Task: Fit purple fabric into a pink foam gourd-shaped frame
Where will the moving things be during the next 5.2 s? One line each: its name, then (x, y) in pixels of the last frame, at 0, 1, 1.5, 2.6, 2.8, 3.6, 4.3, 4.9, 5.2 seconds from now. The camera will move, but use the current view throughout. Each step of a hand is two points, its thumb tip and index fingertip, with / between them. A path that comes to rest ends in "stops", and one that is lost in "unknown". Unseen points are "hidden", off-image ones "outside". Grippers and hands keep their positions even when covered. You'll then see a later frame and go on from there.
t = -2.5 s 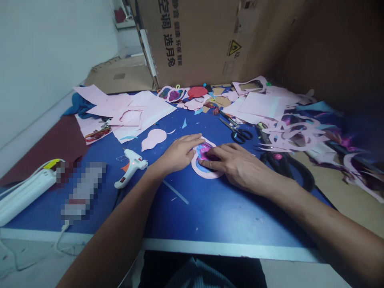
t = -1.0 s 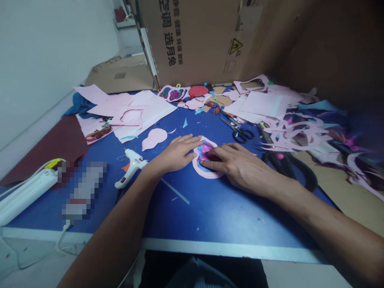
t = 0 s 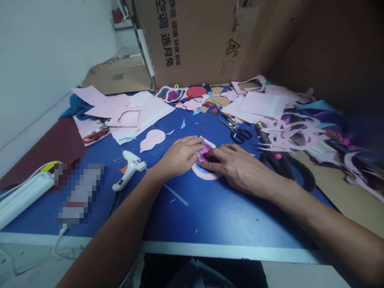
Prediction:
purple patterned fabric piece: (205, 158) (208, 156) (208, 157) (209, 162) (207, 163) (200, 170) (188, 172) (194, 173) (211, 175)
pink foam gourd-shaped outline frame: (206, 159) (207, 158) (207, 158) (209, 160) (209, 160) (208, 162) (198, 161) (201, 159) (203, 157)
left hand: (198, 153)/(209, 149) (193, 150)/(206, 147) (190, 151)/(203, 146) (198, 152)/(194, 147) (198, 153)/(195, 145) (206, 162)/(207, 159) (190, 151)/(191, 146) (193, 148)/(191, 142) (183, 140)/(188, 138)
right hand: (215, 168)/(198, 165) (214, 167)/(198, 162) (214, 163)/(201, 156) (220, 152)/(221, 155) (216, 147)/(219, 148) (201, 142)/(199, 139) (212, 138)/(206, 134) (212, 148)/(207, 141) (215, 146)/(208, 144)

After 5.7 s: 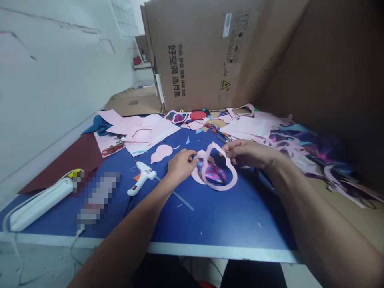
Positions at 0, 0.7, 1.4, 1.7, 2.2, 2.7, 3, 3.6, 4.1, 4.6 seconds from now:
purple patterned fabric piece: (214, 173) (209, 173) (205, 171) (200, 162) (190, 163) (202, 160) (205, 159) (198, 166) (200, 168) (196, 166)
pink foam gourd-shaped outline frame: (219, 167) (242, 155) (245, 153) stops
left hand: (197, 161)/(198, 156) (200, 165)/(200, 158) (199, 166)/(200, 162) (201, 153)/(192, 144) (205, 153)/(196, 157) (207, 155)/(201, 158) (203, 150)/(200, 158) (208, 155)/(201, 156) (208, 157)/(200, 158) (201, 150)/(196, 152)
right hand: (226, 159)/(223, 157) (230, 150)/(227, 145) (213, 163)/(215, 166) (209, 151)/(212, 155) (203, 151)/(206, 143) (209, 148)/(211, 138) (211, 146)/(213, 137) (205, 154)/(203, 140) (206, 145)/(203, 145) (200, 156)/(205, 157)

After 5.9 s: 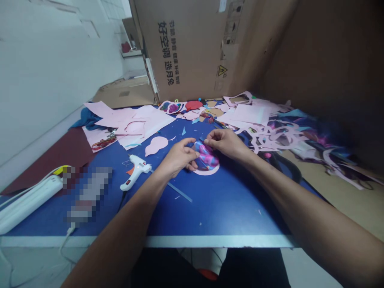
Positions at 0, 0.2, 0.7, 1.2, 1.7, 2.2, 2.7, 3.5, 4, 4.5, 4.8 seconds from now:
left hand: (203, 154)/(198, 141) (194, 152)/(194, 143) (196, 165)/(212, 163) (197, 163)/(199, 169) (195, 165)/(197, 171) (196, 166)/(197, 172) (195, 166)/(197, 172) (193, 156)/(201, 157) (194, 163)/(205, 162) stops
right hand: (200, 142)/(208, 144) (202, 144)/(207, 146) (203, 144)/(207, 147) (202, 141)/(208, 144) (203, 143)/(207, 145) (202, 145)/(204, 146) (202, 145)/(203, 145) (203, 146)/(201, 145) (203, 145)/(201, 145) (216, 138)/(207, 137) (211, 150)/(199, 153)

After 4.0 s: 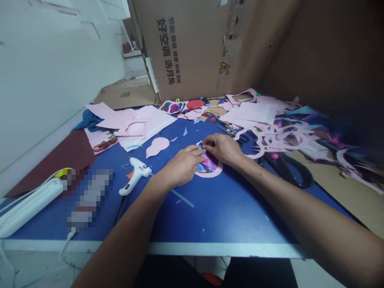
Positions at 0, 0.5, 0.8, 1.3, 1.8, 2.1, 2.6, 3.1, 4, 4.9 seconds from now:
left hand: (196, 164)/(207, 163) (195, 165)/(209, 161) (195, 165)/(209, 162) (195, 165)/(211, 164) (195, 166)/(211, 167) (195, 166)/(211, 169) (195, 171)/(213, 180) (191, 163)/(208, 165) (193, 167)/(210, 172) (197, 163)/(211, 166)
right hand: (205, 146)/(203, 145) (219, 138)/(209, 137) (214, 150)/(201, 154) (213, 149)/(201, 151) (210, 149)/(200, 148) stops

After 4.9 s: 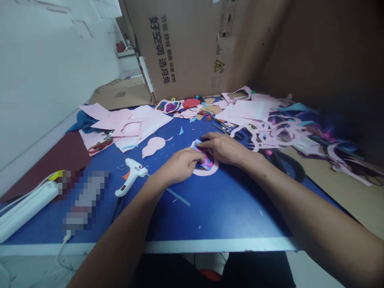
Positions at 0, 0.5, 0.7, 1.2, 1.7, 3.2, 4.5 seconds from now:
pink foam gourd-shaped outline frame: (245, 139) (245, 139) (245, 139) (245, 139) (242, 141) (211, 133) (202, 157)
left hand: (193, 162)/(207, 164) (193, 163)/(205, 166) (193, 163)/(206, 166) (191, 164)/(206, 166) (191, 163)/(205, 166) (192, 138)/(195, 138) (188, 161)/(192, 159)
right hand: (205, 148)/(196, 147) (211, 143)/(198, 144) (209, 144)/(199, 146) (249, 118)/(241, 114) (246, 135)/(254, 138) (220, 119)/(226, 121) (200, 151)/(210, 149)

